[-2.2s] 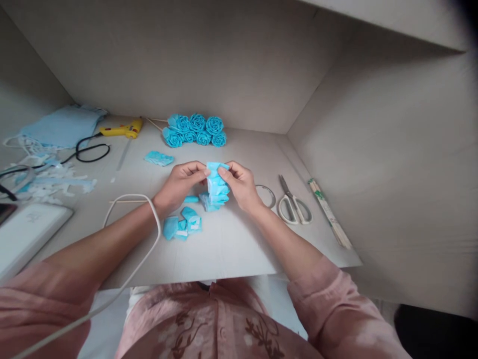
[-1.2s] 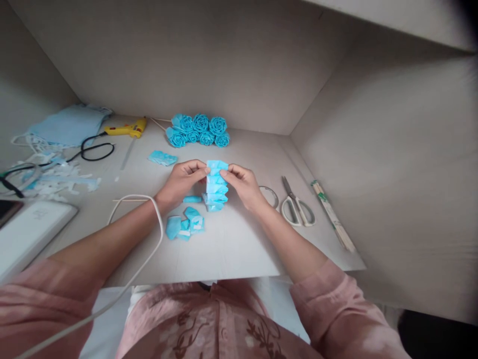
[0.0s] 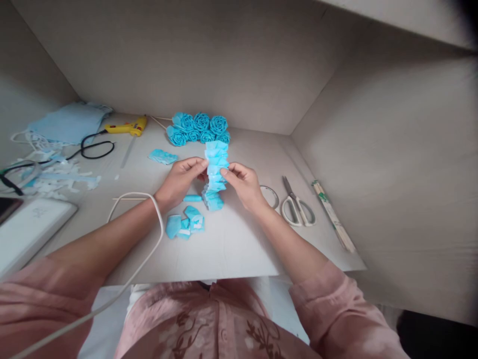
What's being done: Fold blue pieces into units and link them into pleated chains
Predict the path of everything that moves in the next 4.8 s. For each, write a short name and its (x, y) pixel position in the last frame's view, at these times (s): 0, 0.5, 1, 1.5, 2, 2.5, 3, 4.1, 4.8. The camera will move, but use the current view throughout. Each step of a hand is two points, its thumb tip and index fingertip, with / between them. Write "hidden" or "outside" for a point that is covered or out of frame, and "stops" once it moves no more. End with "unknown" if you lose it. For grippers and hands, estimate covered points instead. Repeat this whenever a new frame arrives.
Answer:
pleated blue chain: (216, 174) (217, 173) (217, 181) (217, 179) (217, 181) (216, 180) (215, 177) (214, 167) (214, 163)
left hand: (209, 162)/(209, 171) (215, 170)/(210, 175) (217, 170)/(212, 175) (209, 161)/(210, 169) (213, 167)/(210, 171) (213, 171)/(209, 166) (213, 172)/(211, 164) (208, 164)/(210, 156) (211, 172)/(209, 152)
right hand: (222, 169)/(224, 176) (235, 160)/(225, 173) (222, 170)/(225, 178) (220, 171)/(223, 179) (225, 167)/(224, 179) (225, 166)/(223, 178) (221, 171)/(223, 180) (217, 173)/(222, 183) (224, 169)/(221, 178)

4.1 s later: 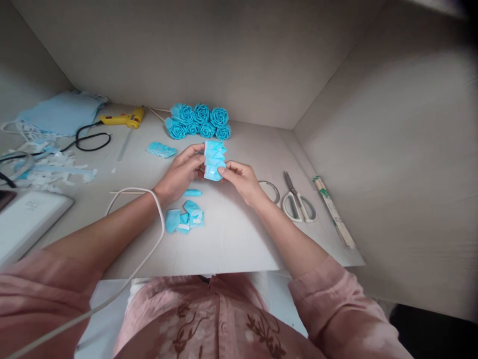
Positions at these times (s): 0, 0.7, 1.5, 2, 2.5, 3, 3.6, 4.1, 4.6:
pleated blue chain: (214, 161) (214, 157) (218, 158) (217, 159) (215, 132) (208, 117) stops
bunch of folded blue pieces: (184, 217) (184, 217) (184, 217) (184, 217) (184, 217) (184, 217) (184, 217) (184, 217) (207, 224)
left hand: (208, 157)/(210, 149) (212, 166)/(209, 145) (215, 169)/(212, 145) (214, 170)/(211, 146) (197, 158)/(198, 144) (197, 161)/(201, 146) (188, 139)/(188, 148) (187, 139)/(190, 153) (189, 142)/(192, 155)
right hand: (218, 167)/(223, 177) (225, 163)/(221, 172) (219, 168)/(223, 175) (222, 166)/(220, 167) (228, 123)/(228, 117) (212, 120)/(214, 112) (213, 167)/(209, 162) (196, 199)/(192, 195) (194, 220)/(200, 220)

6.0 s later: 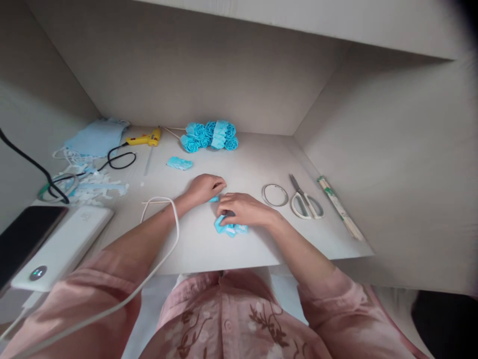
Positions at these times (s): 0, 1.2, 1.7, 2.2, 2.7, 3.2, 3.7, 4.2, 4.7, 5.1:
small folded blue piece: (220, 223) (230, 176) (232, 177) (229, 177) (230, 173) (228, 171) (228, 171) (232, 172) stops
left hand: (223, 185)/(224, 190) (229, 176)/(226, 173) (228, 170)/(229, 167) (226, 173)/(223, 178) (230, 177)/(223, 183) (222, 169)/(218, 172) (226, 177)/(225, 179) stops
right hand: (222, 223)/(219, 218) (236, 165)/(232, 164) (232, 177)/(230, 172) (232, 178)/(231, 180) (234, 174)/(235, 182) (235, 174)/(234, 178) (233, 177)/(230, 180) stops

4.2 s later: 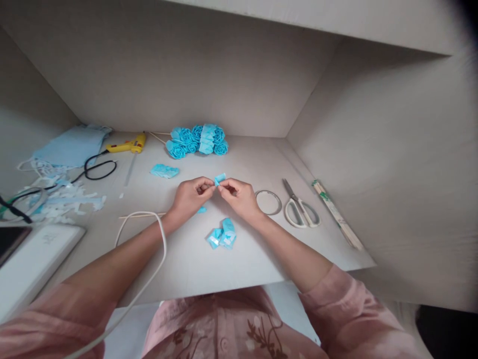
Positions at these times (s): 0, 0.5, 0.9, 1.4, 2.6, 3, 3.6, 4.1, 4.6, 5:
white tape backing strip: hidden hidden hidden hidden hidden hidden (207, 174) (96, 147) hidden hidden
left hand: (214, 188)/(214, 188) (214, 189)/(214, 190) (212, 188)/(213, 190) (215, 187)/(214, 189) (214, 188)/(215, 189) (213, 188)/(213, 190) (200, 179)/(200, 177) (86, 153)/(92, 152) unknown
right hand: (219, 188)/(217, 189) (220, 189)/(217, 191) (220, 188)/(219, 191) (220, 187)/(219, 191) (222, 184)/(221, 189) (220, 186)/(220, 191) (227, 179)/(227, 183) (228, 178)/(227, 182) (226, 179)/(226, 183) (221, 184)/(220, 186)

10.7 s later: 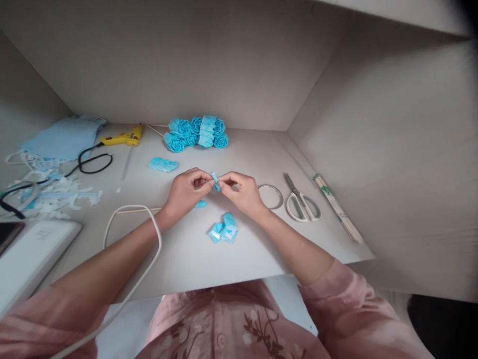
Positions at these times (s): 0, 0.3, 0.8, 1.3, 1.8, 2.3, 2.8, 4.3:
left hand: (213, 182)/(212, 184) (210, 181)/(211, 184) (212, 182)/(212, 185) (213, 183)/(212, 185) (208, 177)/(209, 175) (215, 181)/(208, 187) (211, 180)/(206, 186) (211, 183)/(213, 185)

